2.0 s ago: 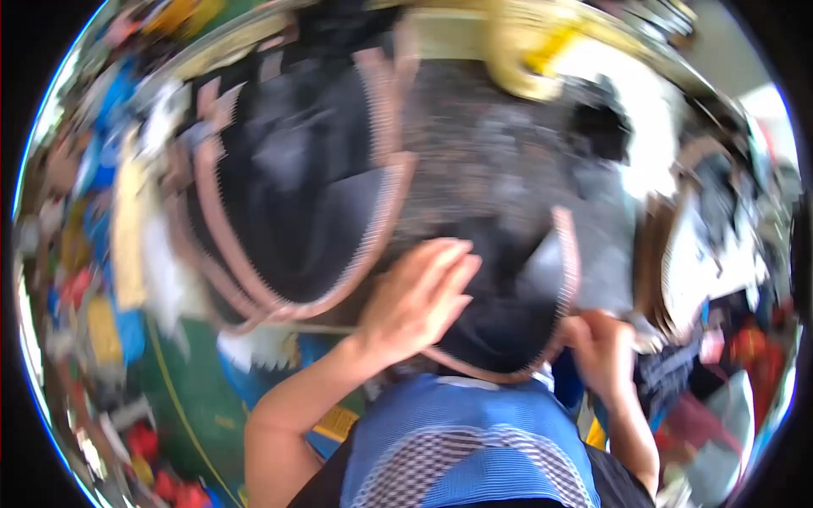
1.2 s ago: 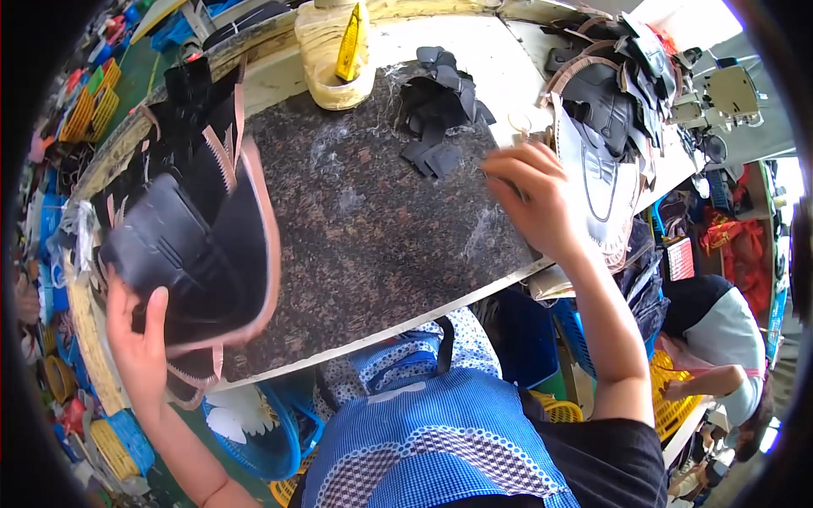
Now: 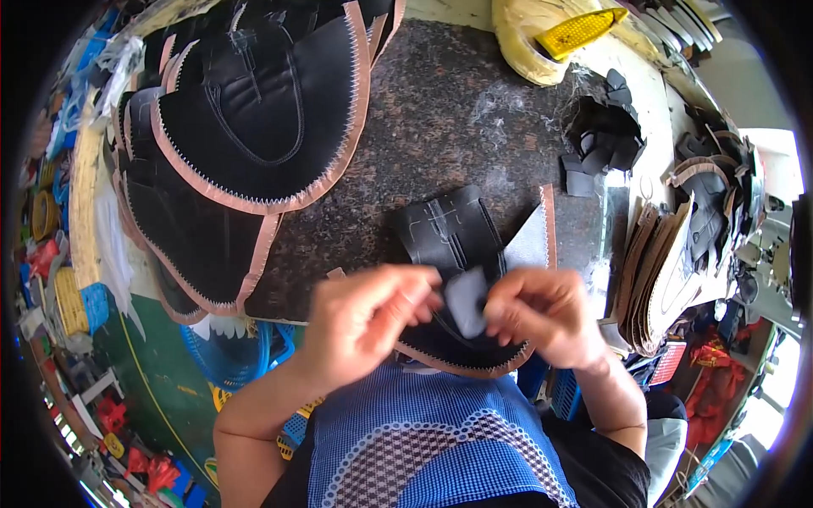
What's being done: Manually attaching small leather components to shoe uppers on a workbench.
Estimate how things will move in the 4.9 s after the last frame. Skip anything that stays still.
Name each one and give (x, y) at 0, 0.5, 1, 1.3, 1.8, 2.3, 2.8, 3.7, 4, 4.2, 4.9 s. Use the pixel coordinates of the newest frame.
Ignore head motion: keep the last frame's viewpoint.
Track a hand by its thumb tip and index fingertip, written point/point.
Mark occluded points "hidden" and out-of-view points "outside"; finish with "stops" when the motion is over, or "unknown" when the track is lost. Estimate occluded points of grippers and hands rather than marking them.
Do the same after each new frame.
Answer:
black shoe upper with tan trim: (464, 292) (462, 293) (463, 294) (469, 302) (481, 299) (671, 279) (677, 273) stops
black shoe upper with tan trim: (260, 108) (260, 108) (260, 108) (260, 108) (260, 108) (265, 98) (458, 279) (458, 279) (466, 309) stops
small black leather patch: (466, 301) (457, 226) (462, 220) (468, 215) (474, 219) hidden hidden hidden hidden hidden hidden
small black leather patch: (578, 182) (578, 182) (578, 182) (578, 182) (578, 182) (578, 182) (580, 183) (478, 314) (477, 235) (469, 238) (477, 232)
left hand: (427, 286)/(433, 275) (425, 273)/(430, 254) (423, 270)/(426, 248) (421, 266)/(439, 231) (427, 264)/(443, 238) (211, 91)/(189, 83) (423, 235)/(412, 161) (470, 328)/(464, 317) (424, 296)/(438, 272) (429, 288)/(438, 270) (431, 294)/(435, 275)
right hand: (489, 306)/(487, 311) (472, 243)/(476, 247) (470, 235)/(481, 237) (482, 237)/(466, 223) (542, 291)/(550, 258) (707, 285)/(719, 283) (583, 194)/(591, 176) (487, 332)/(494, 312) (498, 240)/(495, 250) (480, 255)/(487, 258) (475, 250)/(482, 262)

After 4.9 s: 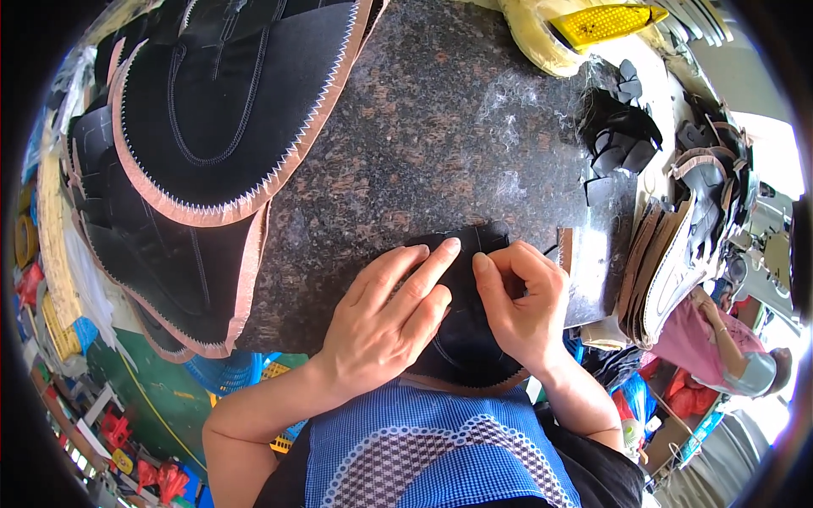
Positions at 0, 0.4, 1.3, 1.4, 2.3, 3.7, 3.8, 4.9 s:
black shoe upper with tan trim: (467, 317) (467, 318) (468, 321) (471, 315) (466, 320) (485, 306) (524, 302) (683, 260)
black shoe upper with tan trim: (222, 102) (222, 102) (222, 102) (222, 102) (222, 102) (222, 102) (222, 102) (470, 327)
small black leather patch: (600, 192) (600, 192) (600, 192) (600, 192) (600, 192) hidden hidden (612, 230)
left hand: (432, 307)/(438, 292) (430, 306)/(429, 300) (431, 296)/(458, 255) (431, 296)/(451, 258) (437, 287)/(460, 233) (385, 283)/(410, 250) (350, 277)/(355, 225) (420, 319)/(431, 287)
right hand: (479, 261)/(487, 273) (477, 261)/(486, 273) (528, 280)/(513, 264) (586, 258)/(584, 248) (497, 276)/(497, 267) (572, 331)/(577, 310) (613, 322)/(616, 306) (596, 231)/(600, 231)

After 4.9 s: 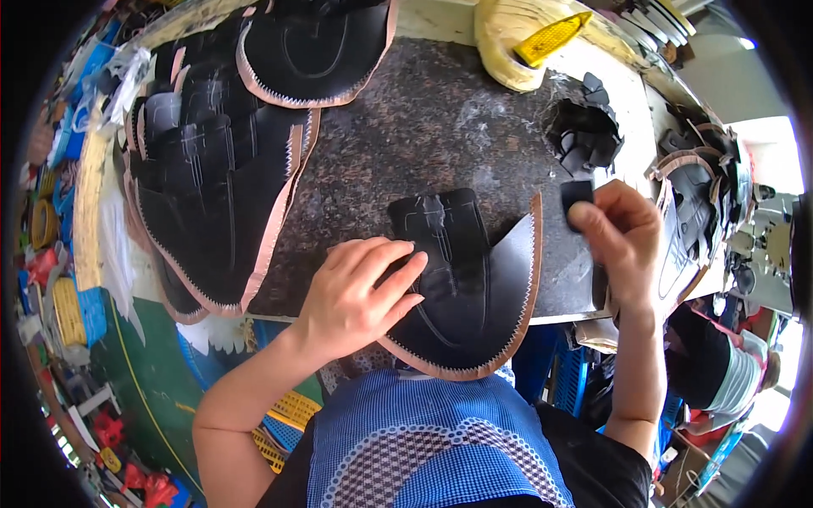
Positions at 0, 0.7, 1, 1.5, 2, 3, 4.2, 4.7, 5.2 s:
black shoe upper with tan trim: (457, 292) (458, 297) (459, 298) (460, 301) (508, 285) (673, 254) stops
black shoe upper with tan trim: (315, 44) (315, 44) (315, 44) (315, 44) (315, 44) (454, 289) (441, 282) stops
small black leather patch: (577, 201) (449, 220) (451, 216) (455, 217) (492, 212) hidden hidden hidden hidden
small black leather patch: hidden hidden hidden hidden hidden (634, 105) (659, 133) (610, 154) (498, 219)
left hand: (417, 298)/(425, 261) (422, 286)/(424, 261) (423, 285)/(426, 252) (420, 272)/(438, 236) (417, 255)/(423, 217) (536, 262)/(531, 211) (626, 172)/(615, 163) (607, 153)/(598, 157) (486, 208)/(473, 203)
right hand: (568, 209)/(573, 211) (460, 232)/(462, 242) (456, 233)/(466, 243) (567, 245)/(558, 245) (591, 290)/(599, 279) (642, 104)/(635, 106) (665, 128)/(661, 133) (629, 148)/(627, 143) (508, 256)/(535, 195)

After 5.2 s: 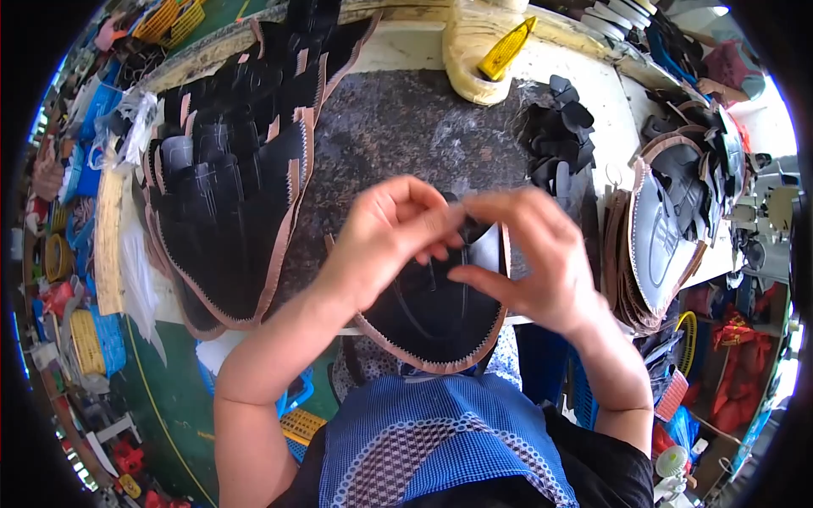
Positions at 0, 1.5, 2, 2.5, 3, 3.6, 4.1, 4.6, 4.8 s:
black shoe upper with tan trim: (432, 292) (444, 300) (431, 301) (436, 294) (441, 295) (440, 295) (595, 237) (666, 239) (666, 239)
black shoe upper with tan trim: (222, 229) (222, 229) (222, 229) (222, 229) (222, 229) (222, 229) (222, 229) (238, 218) (310, 232)
small black leather patch: (465, 222) (425, 237) (431, 245) (432, 237) (429, 238) (430, 238) hidden hidden hidden
left hand: (453, 214)/(443, 212) (413, 301)/(412, 272) (416, 308)/(408, 285) (412, 299)/(402, 275) (410, 301)/(411, 262) (404, 295)/(411, 262) (332, 295)/(327, 275) (246, 289)/(235, 273) (374, 324)/(378, 288)
right hand: (480, 255)/(491, 195) (436, 245)/(447, 249) (433, 244)/(443, 251) (443, 252)/(456, 257) (437, 256)/(450, 258) (529, 236)/(532, 249) (631, 298)/(648, 274) (695, 248)/(701, 229) (613, 191)/(614, 177)

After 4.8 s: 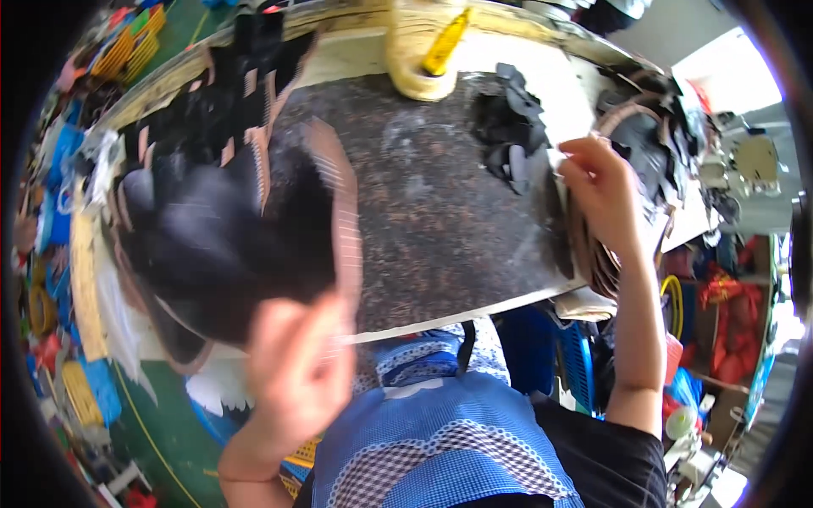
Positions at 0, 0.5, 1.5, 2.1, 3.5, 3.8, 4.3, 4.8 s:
black shoe upper with tan trim: (254, 254) (408, 298) (409, 287) (401, 302) (411, 302) (407, 308) stops
small black leather patch: hidden (517, 158) (528, 225) (398, 246) (392, 243) (395, 235) stops
left hand: (335, 336)/(331, 300) (448, 348)/(447, 287) (360, 230)/(356, 212) (377, 308)/(374, 282) (373, 298)/(374, 257) (367, 293)/(369, 216) (372, 294)/(376, 222) (380, 292)/(381, 236)
right hand: (565, 168)/(565, 154) (539, 172)/(542, 163) (528, 227)/(525, 234) (403, 252)/(414, 260) (491, 262)/(503, 218) (437, 266)/(424, 245) (426, 265)/(411, 252) (417, 258)/(406, 248)

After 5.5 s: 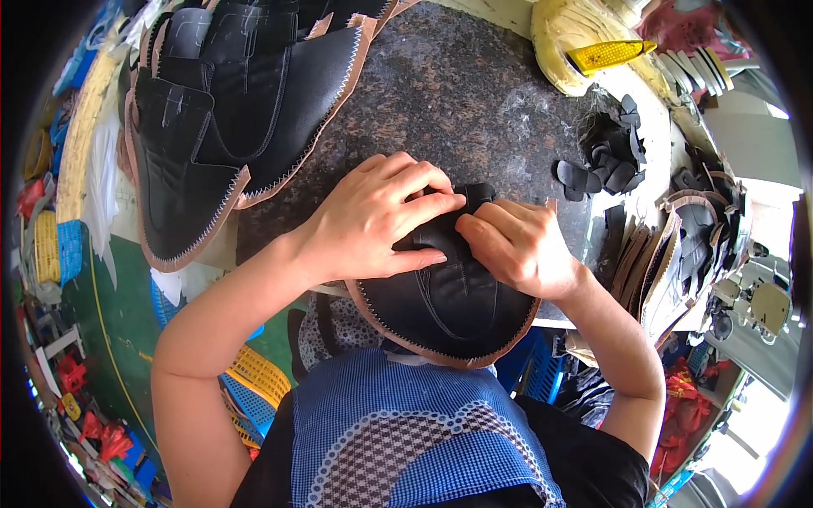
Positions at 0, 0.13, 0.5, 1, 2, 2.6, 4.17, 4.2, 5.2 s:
black shoe upper with tan trim: (451, 286) (452, 287) (459, 284) (665, 274) (668, 283) stops
black shoe upper with tan trim: (180, 178) (180, 178) (180, 178) (180, 178) (180, 178) (180, 178) (451, 285) stops
small black leather patch: hidden hidden hidden hidden (560, 186) (571, 197) (461, 203) stops
left hand: (432, 252)/(457, 202) (427, 253)/(454, 210) (406, 255)/(432, 231) (260, 194)/(234, 152) (526, 197)/(577, 170) (539, 197)/(577, 170) (414, 265)/(428, 236) (414, 266)/(427, 237) (411, 263)/(415, 224)
right hand: (479, 242)/(469, 225) (486, 250)/(480, 233) (578, 251)/(563, 241) (691, 325)/(696, 310) (570, 196)/(577, 186) (576, 218)/(584, 203) (470, 211)/(472, 221) (471, 212)/(472, 222) (461, 212)/(470, 227)

